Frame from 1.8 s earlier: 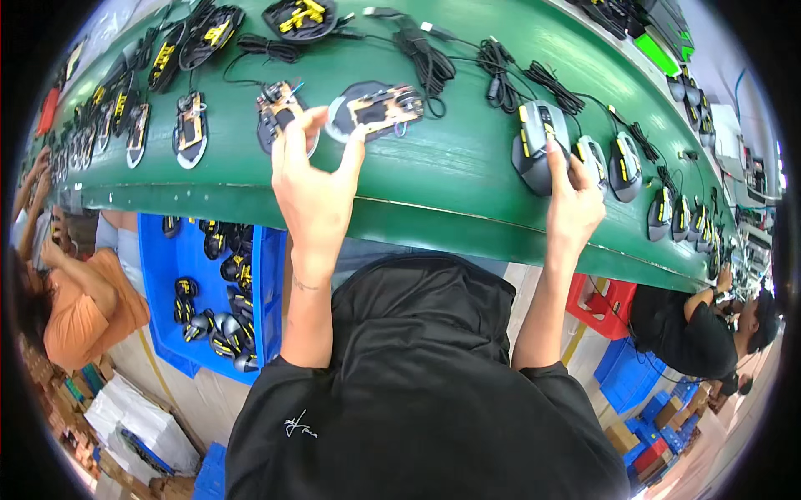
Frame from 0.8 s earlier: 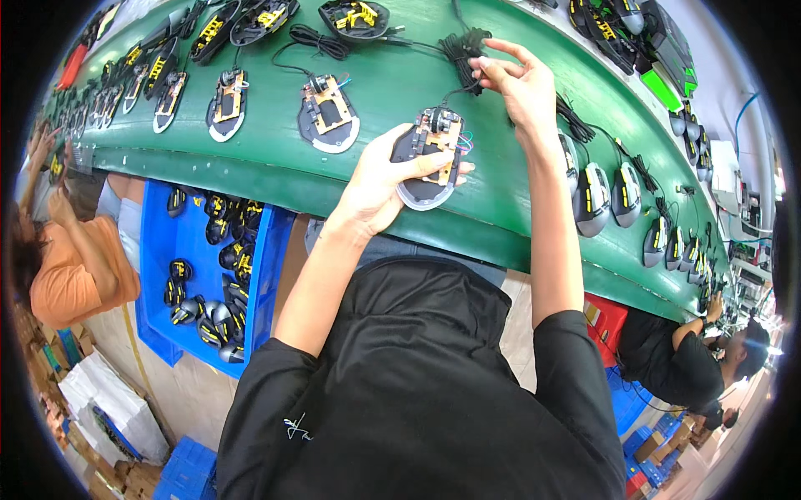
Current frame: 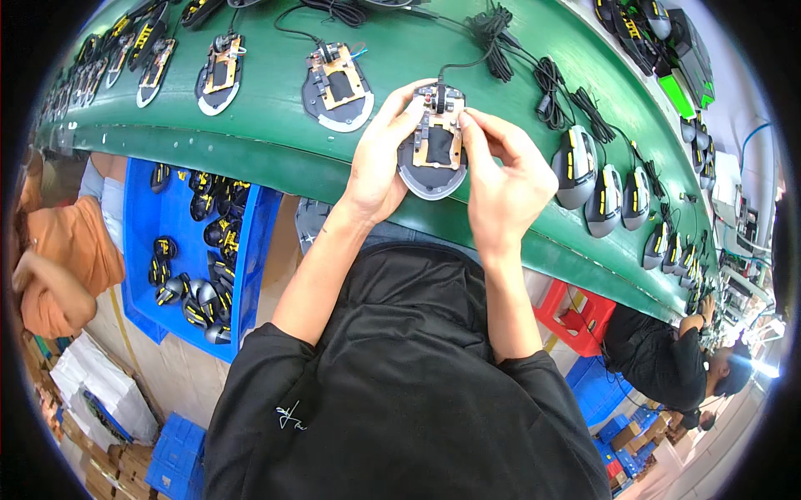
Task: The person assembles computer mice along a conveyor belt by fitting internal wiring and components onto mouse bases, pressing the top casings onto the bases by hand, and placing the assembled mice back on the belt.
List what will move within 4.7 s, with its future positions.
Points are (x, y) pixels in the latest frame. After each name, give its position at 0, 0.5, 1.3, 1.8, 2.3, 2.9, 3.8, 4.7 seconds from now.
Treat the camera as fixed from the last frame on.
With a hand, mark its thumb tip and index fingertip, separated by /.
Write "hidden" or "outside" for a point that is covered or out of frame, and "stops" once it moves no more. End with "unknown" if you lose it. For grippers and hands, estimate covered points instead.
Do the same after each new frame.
mouse base with circuit board: (434, 141) (419, 141) (412, 134) (408, 136) (407, 141) (426, 136) (512, 151) hidden
mouse base with circuit board: (337, 87) (337, 87) (337, 87) (337, 87) (337, 87) (337, 87) (337, 87) (346, 131)
grey and yellow mouse top casing: outside outside outside (512, 139) (416, 132) (427, 131) (513, 149) hidden
left hand: (414, 99)/(433, 81) (411, 104)/(431, 79) (433, 113)/(431, 82) (412, 114)/(422, 86) (389, 97)/(417, 77) (420, 121)/(425, 103) (354, 96)/(329, 76) (345, 82)/(388, 91)
right hand: (466, 123)/(475, 107) (441, 140)/(439, 111) (400, 7)/outside (535, 166)/(559, 164) (411, 144)/(445, 88) (434, 177)/(464, 124) (521, 139)/(535, 128) (369, 71)/(372, 62)

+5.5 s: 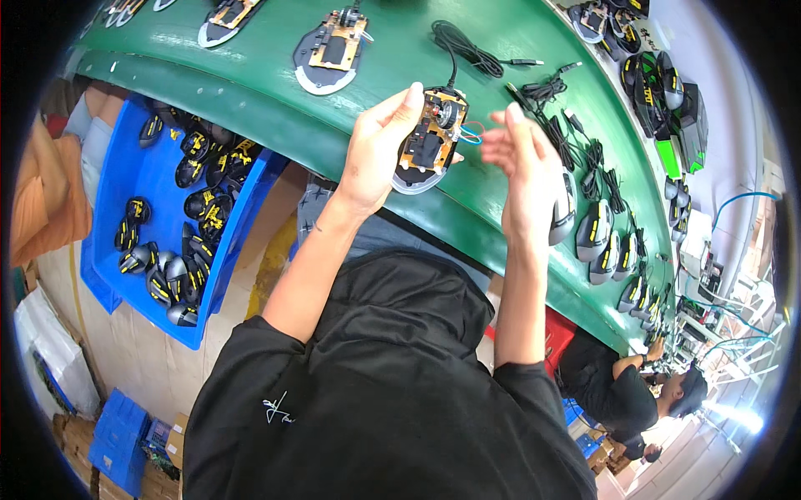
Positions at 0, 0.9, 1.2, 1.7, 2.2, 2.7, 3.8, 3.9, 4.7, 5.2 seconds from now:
mouse base with circuit board: (429, 140) (414, 117) (412, 129) (413, 126) (417, 131) (426, 127) (482, 156) (479, 154) (499, 146) (494, 141)
grey and yellow mouse top casing: outside outside outside (499, 131) (482, 128) (434, 119) (482, 154) (479, 152) (501, 143) (497, 140)
left hand: (413, 87)/(452, 102) (424, 103)/(434, 88) (431, 105)/(431, 88) (419, 107)/(428, 80) (404, 91)/(426, 80) (404, 79)/(434, 73) (467, 126)/(461, 112) (473, 120)/(464, 104) (488, 169)/(478, 116) (489, 182)/(473, 119)
right hand: (505, 109)/(485, 113) (423, 174)/(406, 137) (415, 44)/(418, 17) (518, 167)/(523, 160) (450, 128)/(484, 87) (397, 143)/(443, 84) (445, 185)/(480, 151) (449, 181)/(479, 154) (488, 168)/(478, 154) (492, 168)/(476, 159)

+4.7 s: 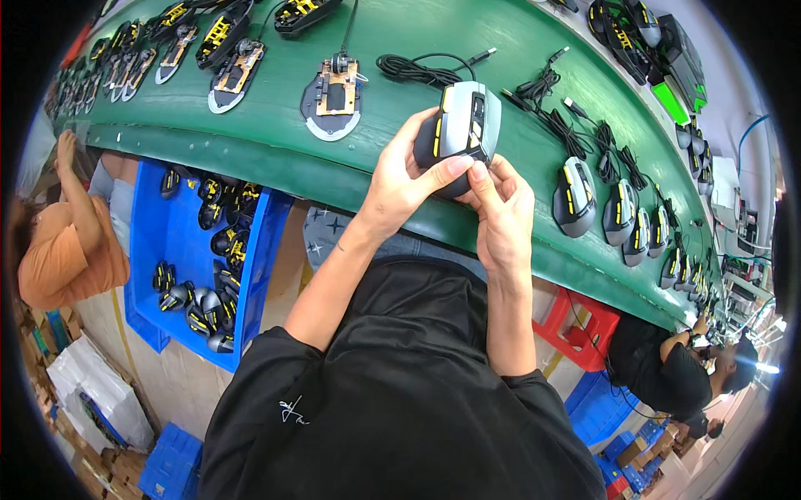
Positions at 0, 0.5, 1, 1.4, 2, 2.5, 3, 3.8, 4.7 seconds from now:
mouse base with circuit board: (459, 137) (455, 135) (456, 136) (464, 138) (463, 139) (462, 140) (453, 138) (466, 142) (534, 149)
mouse base with circuit board: (333, 97) (333, 97) (333, 97) (333, 97) (333, 97) (333, 97) (333, 97) (333, 97) (390, 114)
left hand: (467, 163)/(451, 110) (473, 176)/(446, 114) (482, 178)/(448, 116) (494, 190)/(452, 111) (489, 197)/(447, 108) (480, 210)/(445, 115) (485, 198)/(435, 116) (485, 203)/(450, 118) (405, 104)/(354, 73)
right hand: (471, 162)/(465, 149) (476, 161)/(464, 154) (489, 162)/(464, 154) (504, 171)/(468, 156) (493, 189)/(475, 148) (492, 183)/(472, 151) (464, 201)/(467, 150) (501, 178)/(471, 157) (469, 113)/(479, 105)

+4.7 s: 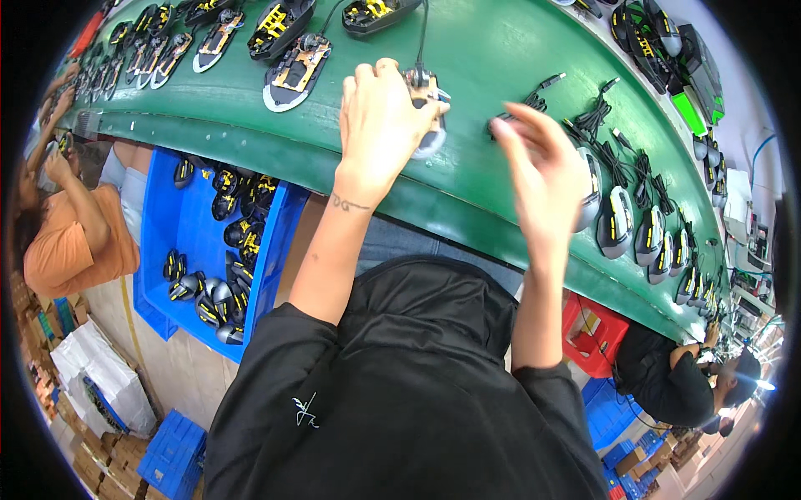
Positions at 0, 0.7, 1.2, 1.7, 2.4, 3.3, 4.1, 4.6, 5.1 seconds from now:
mouse base with circuit board: (423, 112) (424, 125) (432, 133) (424, 123) (451, 146) (447, 142) (432, 139) stops
grey and yellow mouse top casing: (379, 14) (379, 14) (379, 14) (379, 14) (379, 14) (379, 14) (379, 14) outside (494, 127)
left hand: (440, 104)/(387, 68) (410, 75)/(453, 93) (418, 85)/(457, 109) (406, 76)/(450, 91) (440, 91)/(476, 114) (428, 89)/(467, 101) (415, 83)/(459, 97) (467, 117)/(467, 97) (456, 115)/(461, 97)
right hand: (510, 121)/(519, 112) (449, 74)/(442, 77) (446, 89)/(452, 93) (469, 104)/(469, 108) (468, 98)/(473, 81) (488, 121)/(480, 131) (450, 126)/(443, 99) outside (487, 159)/(507, 116)

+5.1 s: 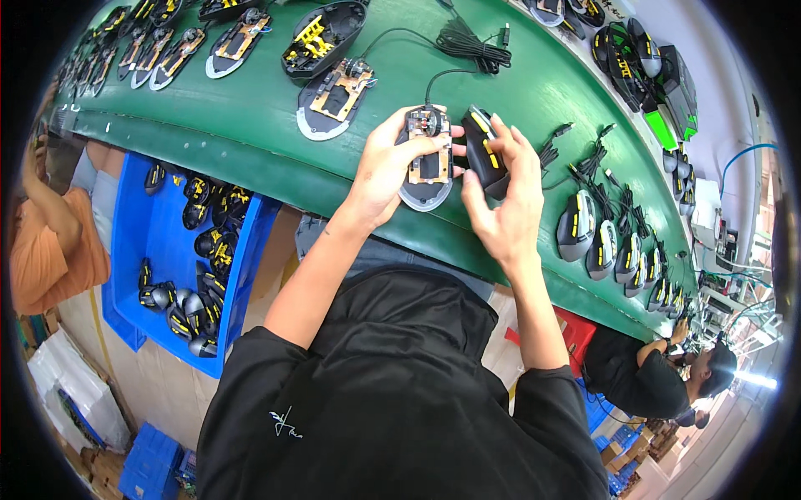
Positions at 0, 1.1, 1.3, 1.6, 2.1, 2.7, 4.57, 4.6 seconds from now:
mouse base with circuit board: (425, 157) (426, 154) (431, 153) (433, 154) (485, 172) (522, 184) (556, 49) (578, 48)
grey and yellow mouse top casing: (486, 151) (435, 146) (437, 146) (435, 149) (474, 171) (501, 182) (553, 45) (576, 45)
left hand: (444, 133)/(448, 114) (411, 105)/(441, 102) (422, 107)/(447, 104) (420, 111)/(447, 105) (474, 163)/(476, 143) (452, 130)/(481, 134) (524, 90)/(513, 76) (521, 97)/(511, 85)
right hand: (470, 177)/(493, 137) (420, 176)/(449, 113) (412, 176)/(443, 115) (438, 181)/(475, 140) (464, 205)/(496, 167) (477, 218)/(517, 183) (575, 68)/(548, 57) (597, 64)/(570, 53)

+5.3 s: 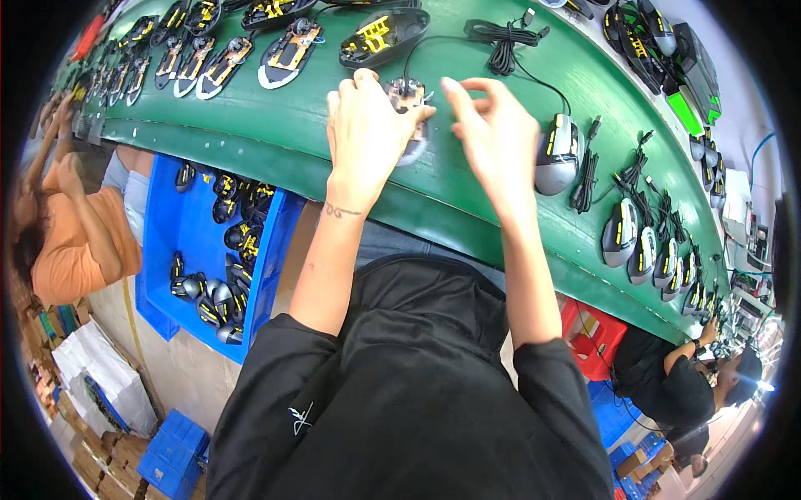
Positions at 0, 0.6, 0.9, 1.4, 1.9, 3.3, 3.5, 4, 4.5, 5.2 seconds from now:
mouse base with circuit board: (408, 120) (414, 136) (409, 137) (402, 140) (403, 139) (428, 139) (439, 139) (436, 147) (448, 142) (474, 169)
grey and yellow mouse top casing: (383, 37) (383, 37) (383, 37) (383, 37) (383, 37) (491, 127) (482, 122) (441, 142) (448, 138) (475, 169)
left hand: (424, 108)/(370, 76) (395, 97)/(424, 86) (390, 100)/(426, 95) (385, 96)/(420, 90) (396, 93)/(432, 90) (405, 102)/(448, 101) (415, 106)/(449, 98) (426, 113)/(450, 97) (440, 120)/(448, 101) (443, 143)/(461, 128)
right hand: (457, 97)/(472, 94) (448, 108)/(468, 93) (428, 139)/(424, 109) (430, 142)/(409, 125) (432, 125)/(405, 109) (491, 132)/(515, 102) (469, 128)/(495, 93) (439, 158)/(458, 100) (456, 166)/(486, 129) (465, 208)/(494, 165)

